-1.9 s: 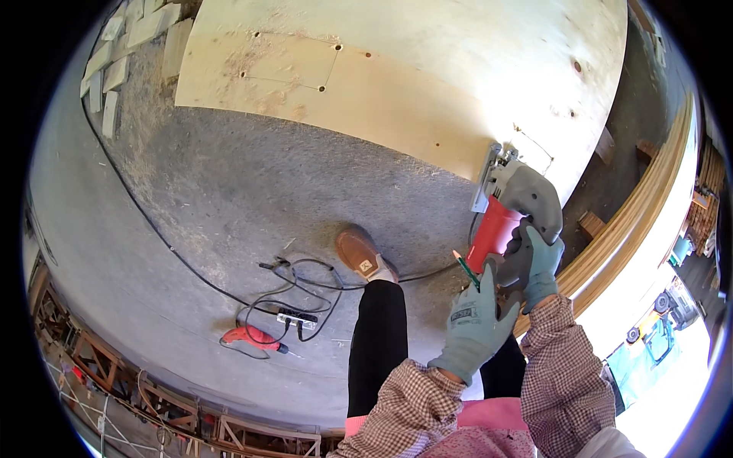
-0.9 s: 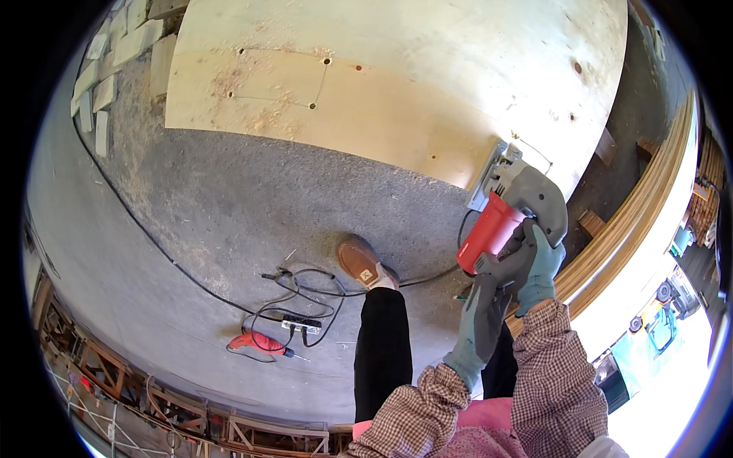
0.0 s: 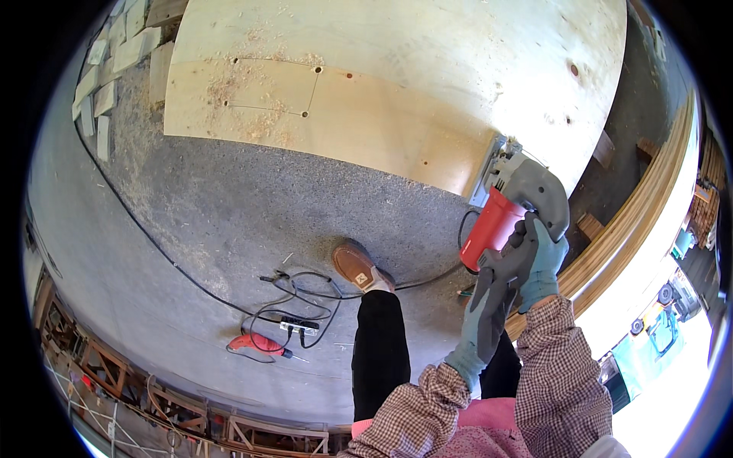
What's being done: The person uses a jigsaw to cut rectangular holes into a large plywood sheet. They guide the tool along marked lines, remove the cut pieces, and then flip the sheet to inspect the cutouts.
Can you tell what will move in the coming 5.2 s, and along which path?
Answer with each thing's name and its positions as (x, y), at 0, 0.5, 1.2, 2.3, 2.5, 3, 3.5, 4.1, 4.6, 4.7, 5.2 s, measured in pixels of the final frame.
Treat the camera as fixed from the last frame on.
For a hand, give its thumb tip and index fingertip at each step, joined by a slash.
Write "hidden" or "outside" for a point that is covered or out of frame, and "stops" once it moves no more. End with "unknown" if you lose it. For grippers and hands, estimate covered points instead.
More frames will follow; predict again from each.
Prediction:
red and grey jigsaw: (515, 206) (519, 199) (516, 192) (606, 375) (598, 386) (568, 340) (424, 333) (294, 196) (302, 188) (307, 190) (311, 192)
green pencil: (465, 293) (470, 286) hidden hidden outside (130, 449) hidden (154, 223) (182, 199) (182, 197) (188, 192)
left hand: (496, 285)/(496, 265) (502, 280)/(500, 261) (494, 301)/(493, 273) outside outside outside/(151, 447) unknown
right hand: (532, 218)/(531, 215) (537, 211)/(535, 208) (520, 204)/(522, 202) (617, 379)/(621, 364) (615, 392)/(617, 377) (567, 370)/(581, 343) (431, 398)/(460, 362) (273, 257)/(310, 237) (283, 249)/(319, 230) (289, 252)/(320, 234) (297, 252)/(323, 234)

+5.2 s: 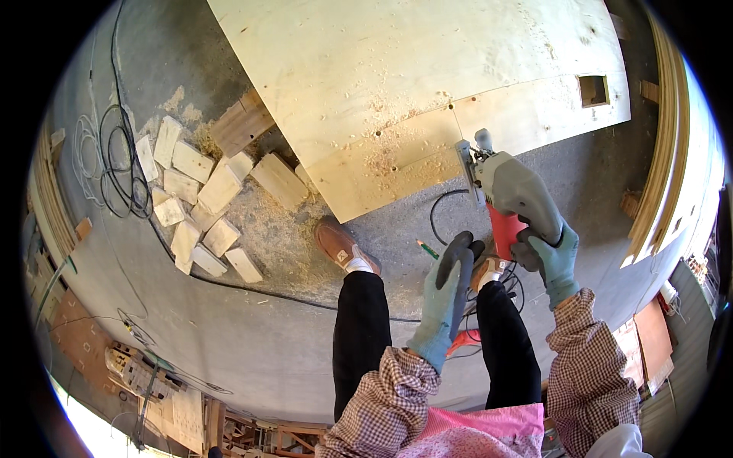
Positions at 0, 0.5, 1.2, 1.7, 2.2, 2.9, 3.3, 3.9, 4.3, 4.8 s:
red and grey jigsaw: (511, 197) (492, 184) (490, 179) (492, 173) (489, 163) (489, 154) (487, 147) (488, 142) (507, 143) (526, 172)
green pencil: (429, 250) (424, 247) (419, 238) (416, 235) (413, 233) (414, 233) (409, 235) (415, 246) (420, 250) (431, 251)
left hand: (462, 254)/(464, 239) (458, 249)/(464, 235) (456, 241)/(459, 225) (451, 235)/(458, 222) (448, 237)/(456, 219) (447, 235)/(457, 220) (446, 235)/(453, 220) (451, 248)/(455, 231) (456, 251)/(461, 235) (468, 257)/(470, 239)
right hand: (530, 239)/(532, 218) (501, 217)/(511, 204) (502, 212)/(510, 205) (505, 204)/(512, 198) (503, 194)/(512, 187) (503, 182)/(511, 173) (502, 174)/(507, 167) (510, 172)/(518, 158) (542, 178)/(541, 152) (570, 209)/(565, 177)

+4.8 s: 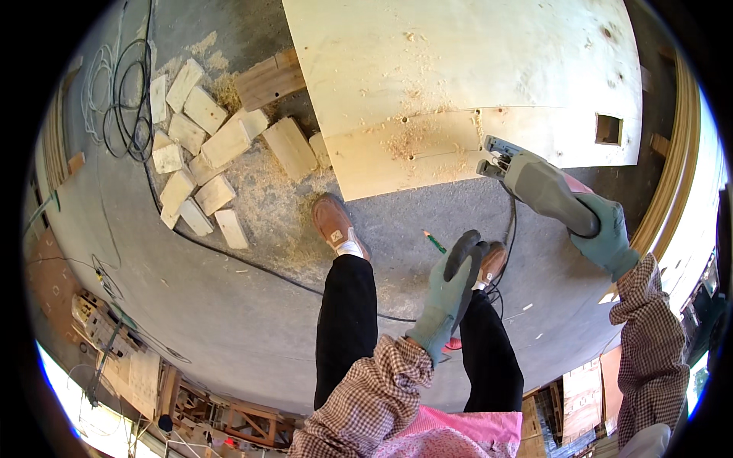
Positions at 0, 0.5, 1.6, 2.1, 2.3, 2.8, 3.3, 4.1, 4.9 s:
red and grey jigsaw: (541, 185) (533, 176) (521, 160) (524, 164) (523, 165) (515, 166) (507, 167) (488, 170) (471, 174)
green pencil: (436, 243) (439, 244) (419, 291) (428, 286) (430, 283) (426, 282) (421, 282) (416, 285) (413, 284)
left hand: (474, 254)/(476, 239) (477, 254)/(479, 239) (463, 293)/(465, 267) (462, 296)/(464, 275) (461, 294)/(465, 273) (459, 294)/(462, 271) (454, 295)/(459, 272) (448, 297)/(455, 272) (444, 297)/(451, 272)
right hand: (575, 228)/(575, 197) (563, 213)/(558, 188) (557, 183)/(552, 166) (555, 194)/(549, 177) (552, 196)/(547, 178) (544, 201)/(539, 180) (536, 203)/(532, 183) (523, 203)/(515, 183) (504, 210)/(498, 188)

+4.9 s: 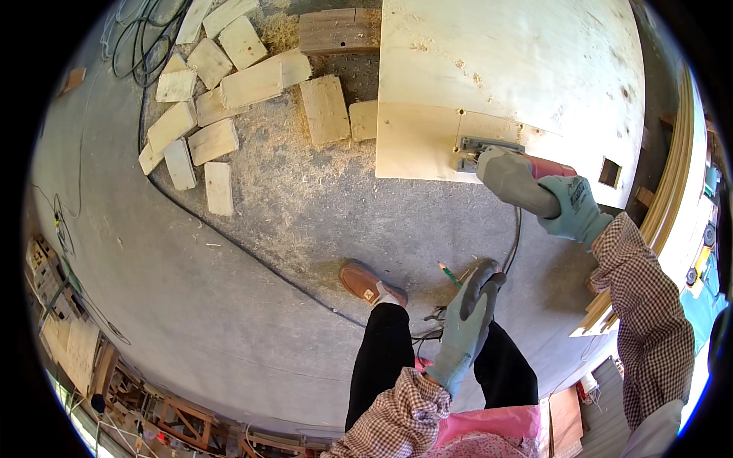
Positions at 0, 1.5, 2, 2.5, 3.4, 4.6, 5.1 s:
red and grey jigsaw: (517, 176) (502, 172) (500, 177) (491, 188) (470, 188) (474, 173) (477, 163)
green pencil: (451, 275) (425, 314) (350, 239) (340, 169) (357, 165) (360, 159) (362, 156)
left hand: (491, 288)/(491, 267) (460, 321)/(458, 305) (408, 261)/(416, 232) (382, 177)/(391, 172) (406, 175)/(413, 176) (409, 176)/(419, 168) (412, 176)/(421, 164)
right hand: (542, 214)/(539, 193) (526, 209)/(521, 188) (520, 217)/(516, 196) (507, 236)/(510, 210) (471, 226)/(479, 221) (481, 207)/(488, 203) (486, 194)/(494, 188)

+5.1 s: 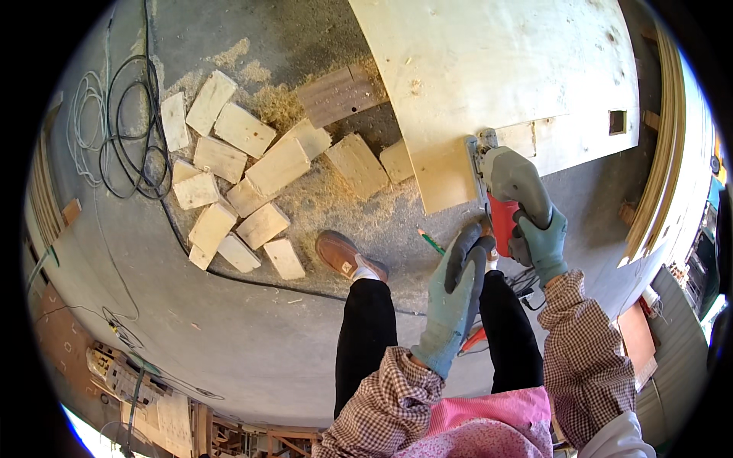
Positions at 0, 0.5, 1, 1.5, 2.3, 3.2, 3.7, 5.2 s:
red and grey jigsaw: (508, 187) (509, 184) (511, 183) (511, 178) (501, 168) (508, 181) (538, 185) (587, 134)
green pencil: (432, 242) (433, 244) (434, 246) (435, 245) (455, 304) (491, 293) (489, 280) (511, 263)
left hand: (477, 256)/(475, 229) (477, 255)/(475, 233) (477, 256)/(476, 234) (475, 253)/(475, 234) (487, 308)/(482, 289) (521, 294)/(515, 272) (519, 276)/(509, 258) (538, 256)/(529, 241)
right hand: (522, 215)/(526, 204) (522, 208)/(524, 199) (521, 207)/(525, 196) (521, 201)/(525, 195) (506, 204)/(515, 190) (512, 190)/(517, 182) (559, 193)/(553, 178) (620, 151)/(615, 127)

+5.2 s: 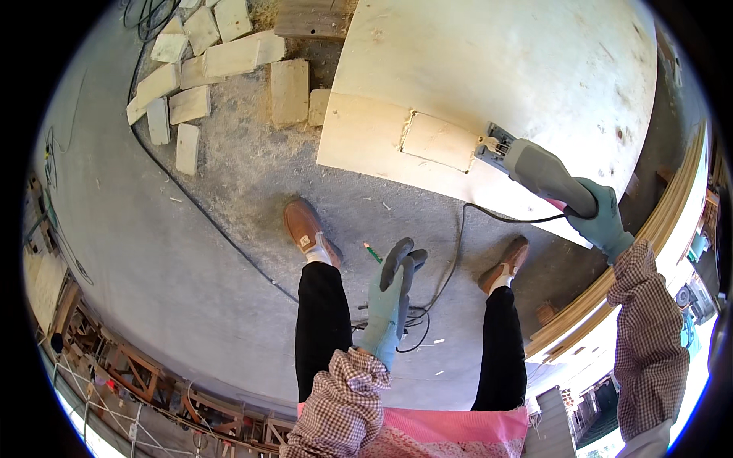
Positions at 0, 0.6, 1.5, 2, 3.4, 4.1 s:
red and grey jigsaw: (538, 173) (520, 165) (514, 163) (511, 164) (495, 155) (483, 149)
green pencil: (373, 253) (368, 244) (370, 234) (367, 233) (366, 223) (365, 225)
left hand: (408, 258)/(411, 246) (404, 248)/(408, 237) (405, 239)/(411, 228) (402, 238)/(408, 229) (403, 234)/(410, 222) (402, 235)/(412, 222)
right hand: (571, 210)/(575, 180) (547, 199)/(548, 178) (542, 199)/(544, 178) (536, 201)/(538, 181) (519, 197)/(521, 175) (508, 189)/(509, 165)

